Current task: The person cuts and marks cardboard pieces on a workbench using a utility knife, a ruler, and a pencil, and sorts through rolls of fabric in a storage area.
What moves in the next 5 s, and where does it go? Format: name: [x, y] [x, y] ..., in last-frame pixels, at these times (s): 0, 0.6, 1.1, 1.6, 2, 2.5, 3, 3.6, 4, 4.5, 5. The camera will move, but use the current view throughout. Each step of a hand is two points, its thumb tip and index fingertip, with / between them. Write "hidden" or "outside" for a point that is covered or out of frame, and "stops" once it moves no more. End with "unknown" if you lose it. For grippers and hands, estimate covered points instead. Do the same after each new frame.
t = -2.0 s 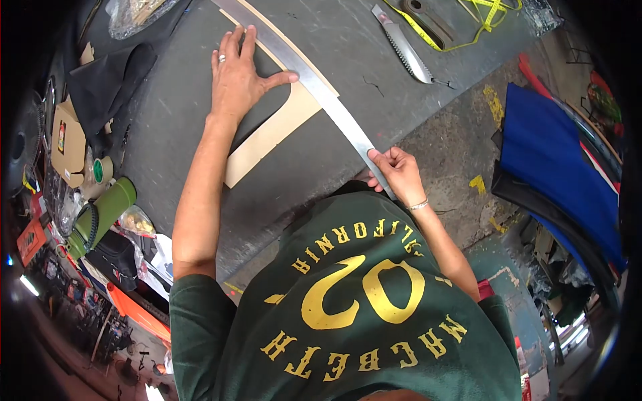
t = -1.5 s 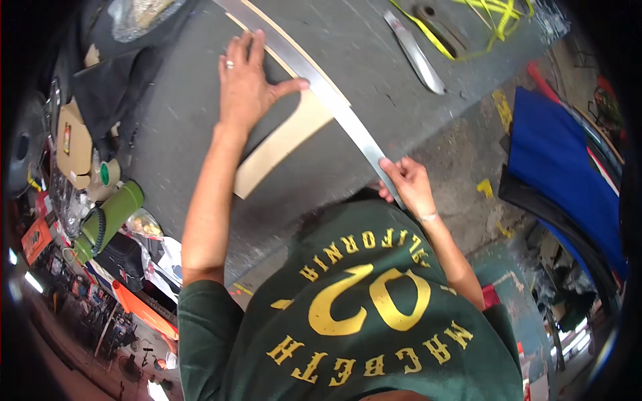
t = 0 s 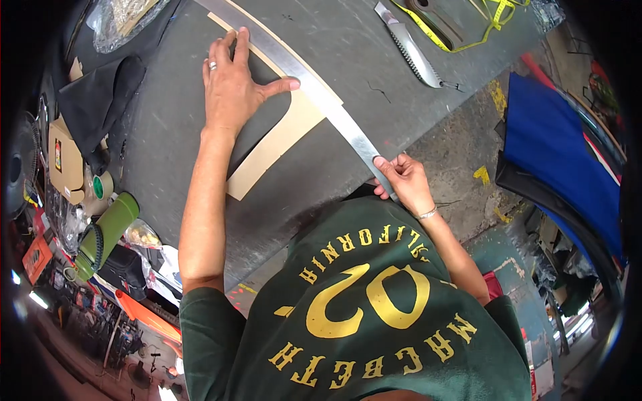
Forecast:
long steel ruler: [317, 92] [319, 94] [309, 74] [306, 70] [311, 76] [317, 78] [335, 99] [312, 77] [322, 79] [298, 49] outside
L-shaped cardboard piece: [301, 113] [301, 113] [301, 113] [301, 113] [301, 113] [301, 113] [301, 113] [301, 113] [301, 113] [311, 100] [312, 98]
utility knife: [409, 48] [409, 48] [405, 42] [283, 4] [258, 12] [264, 18] [280, 40] [347, 106] [375, 140] [399, 151] [396, 27]
left hand: [294, 85]/[246, 30] [295, 84]/[245, 30] [303, 93]/[240, 30] [306, 101]/[241, 31] [303, 102]/[245, 27] [301, 101]/[253, 34] [306, 91]/[253, 30] [303, 100]/[241, 36] [295, 80]/[244, 33] [311, 127]/[248, 81] [302, 152]/[265, 126]
right hand: [377, 159]/[387, 173] [376, 158]/[386, 173] [406, 75]/[427, 58] [278, 29]/outside [244, 21]/outside [238, 21]/outside [262, 42]/[244, 16] [341, 124]/[328, 86] [373, 164]/[367, 129] [394, 177]/[407, 152] [396, 48]/[403, 33]

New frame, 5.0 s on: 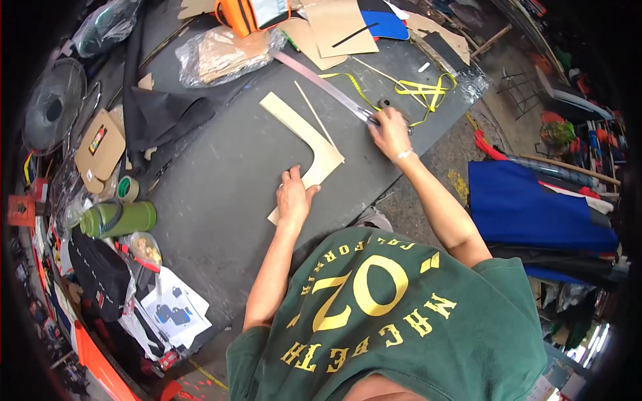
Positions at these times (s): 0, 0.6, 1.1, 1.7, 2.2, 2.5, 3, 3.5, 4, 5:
long steel ruler: [337, 93] [356, 109] stops
L-shaped cardboard piece: [324, 158] [264, 193] [310, 30] [397, 9] [417, 34] stops
thin cardboard offcut strip: [317, 117] [308, 99] [397, 100] [460, 115] [454, 95] [451, 85] [454, 87] [406, 82] [397, 124] [290, 318]
thin black strip: [355, 35] [355, 35] [355, 35] [355, 35] [355, 35] [374, 25] [408, 28] [413, 84] [378, 135] [297, 311]
left hand: [316, 188]/[296, 167] [257, 200]/[255, 187] [309, 12]/[298, 11] [396, 17]/[391, 16] [388, 26]/[379, 23] [359, 33]/[354, 27] [395, 33]/[396, 30] [406, 95]/[407, 91] [368, 135]/[358, 130] [292, 316]/[287, 310]
right hand: [372, 126]/[375, 117] [316, 116]/[318, 114] [404, 110]/[400, 108] [449, 110]/[446, 107] [444, 89]/[442, 87] [438, 79]/[437, 76] [436, 76]/[435, 74] [398, 84]/[395, 82] [386, 122]/[381, 121] [301, 319]/[285, 302]

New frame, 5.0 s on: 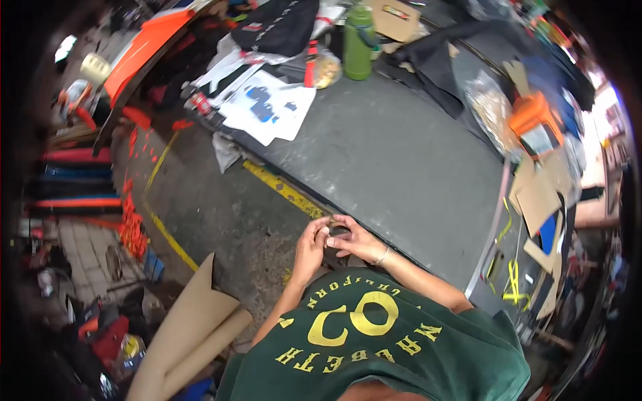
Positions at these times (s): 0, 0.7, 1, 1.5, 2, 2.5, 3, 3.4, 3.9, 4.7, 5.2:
thin cardboard offcut strip: [331, 226] [195, 203] [148, 127] hidden hidden hidden hidden hidden hidden hidden hidden
thin black strip: [337, 232] [185, 199] [142, 129] hidden hidden hidden hidden hidden hidden hidden hidden
left hand: [327, 228]/[329, 221] [183, 206]/[185, 201] [143, 189]/[145, 186] [154, 196]/[156, 195] [132, 138]/[139, 123] [66, 286]/[36, 281] unknown
right hand: [330, 238]/[334, 218] [201, 204]/[208, 205] [150, 128]/[156, 131] [181, 75]/[188, 70] [82, 95]/[96, 82] unknown

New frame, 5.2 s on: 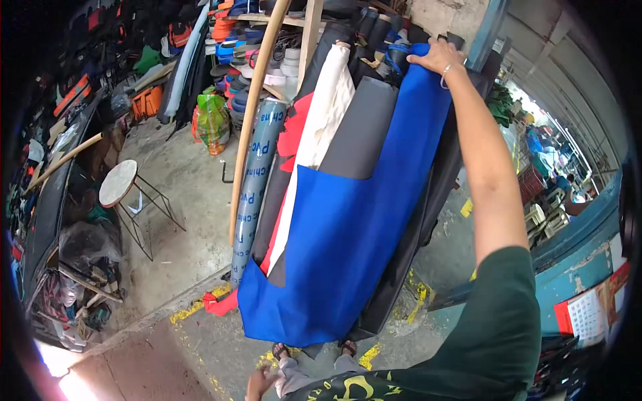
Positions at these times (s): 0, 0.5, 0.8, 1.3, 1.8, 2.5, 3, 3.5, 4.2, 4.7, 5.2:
blue fabric roll: [366, 206] [422, 270] [434, 321] [505, 380] [496, 300] [479, 398] [513, 310] [526, 337] [432, 196] [376, 202] [376, 202]
gray fabric roll: [359, 135] [359, 135] [359, 135] [359, 135] [359, 135] [359, 135] [359, 135] [359, 135] [359, 135] [347, 191] [325, 193]
white fabric roll: [316, 125] [316, 125] [316, 125] [316, 125] [316, 125] [316, 125] [316, 125] [316, 125] [316, 125] [316, 125] [304, 147]
left hand: [279, 375]/[268, 367] [361, 281]/[381, 230] [351, 292]/[351, 282] [361, 393]/[365, 387] [307, 357]/[319, 345] [323, 353]/[320, 353] [325, 340]/[323, 341] [335, 353]/[334, 352] [325, 283]/[306, 261] [346, 218]/[320, 187] [316, 164]/[298, 144]
right hand: [410, 60]/[432, 41] [541, 103]/[569, 76] [601, 169]/[619, 175] unknown

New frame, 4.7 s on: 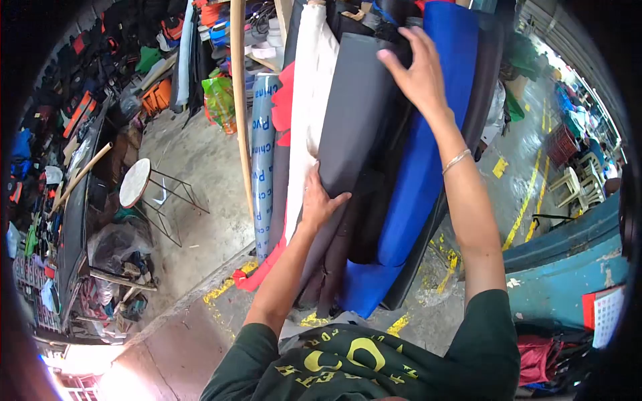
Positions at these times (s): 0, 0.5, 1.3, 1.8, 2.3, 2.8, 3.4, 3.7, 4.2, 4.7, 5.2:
gray fabric roll: [341, 165] [319, 166] [341, 193] [337, 187] [342, 186] [342, 181] [339, 192] [340, 190] [348, 183] stops
white fabric roll: [306, 120] [303, 124] [333, 143] [329, 143] [333, 140] [335, 134] [330, 145] [331, 143] [338, 131] stops
red fabric piece: [283, 108] [283, 108] [302, 87] [300, 96] [265, 100] stops
black fabric roll with loose flap: [299, 22] [299, 22] [299, 22] [299, 22] [299, 22] [306, 24] [289, 52] [291, 51] [298, 24] [298, 24] [305, 20]
brown cardboard tube: hidden hidden hidden hidden hidden hidden [325, 45] [325, 45] [325, 45] [325, 45] [340, 23]
left hand: [348, 194]/[316, 162] [311, 137]/[290, 117] [311, 108]/[304, 85] [275, 95]/[277, 101] [330, 78]/[338, 74] [330, 60]/[323, 56] [266, 62]/[279, 61] [271, 74]/[272, 71] [348, 57]/[336, 38] [370, 74]/[352, 56] [344, 42]/[325, 27]
right hand: [380, 56]/[404, 29] [337, 64]/[348, 28] [364, 77]/[407, 51] [365, 77]/[406, 50] [370, 77]/[411, 52] [370, 76]/[411, 51] [371, 78]/[411, 53] [370, 78]/[410, 53] [372, 76]/[413, 52] [373, 80]/[421, 57] [376, 81]/[420, 57]

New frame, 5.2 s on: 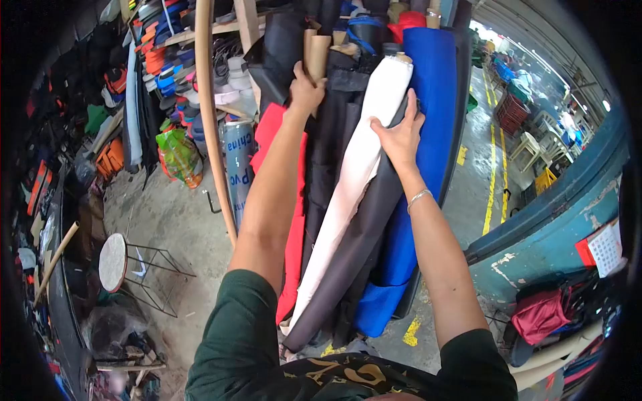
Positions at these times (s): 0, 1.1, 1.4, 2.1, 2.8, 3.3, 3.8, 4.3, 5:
gray fabric roll: [365, 231] [363, 215] [363, 215] [363, 215] [398, 197] [369, 198] [383, 181] [383, 181] [358, 225]
white fabric roll: [351, 185] [319, 164] [319, 164] [319, 164] [319, 164] [322, 150] [275, 163] [288, 161] [288, 161]
black fabric roll with loose flap: [281, 58] [247, 84] [245, 83] [244, 69] [239, 73] [245, 73] [285, 24] [261, 65] [274, 87]
brown cardboard tube: [318, 58] [283, 66] [280, 65] [277, 63] [275, 67] [280, 65] [296, 51] hidden hidden
left hand: [325, 79]/[301, 64] [298, 94]/[259, 63] [296, 94]/[258, 64] [296, 99]/[255, 65] [300, 99]/[255, 68] [301, 100]/[256, 68] [289, 97]/[254, 76] [280, 86]/[257, 81] [357, 167]/[336, 124]
right hand: [374, 121]/[416, 91] [317, 55]/[323, 41] [317, 52]/[320, 36] [315, 53]/[303, 38] [432, 53]/[442, 48] [346, 81]/[379, 61] [249, 87]/[294, 60] [412, 56]/[419, 53] [382, 113]/[386, 104]

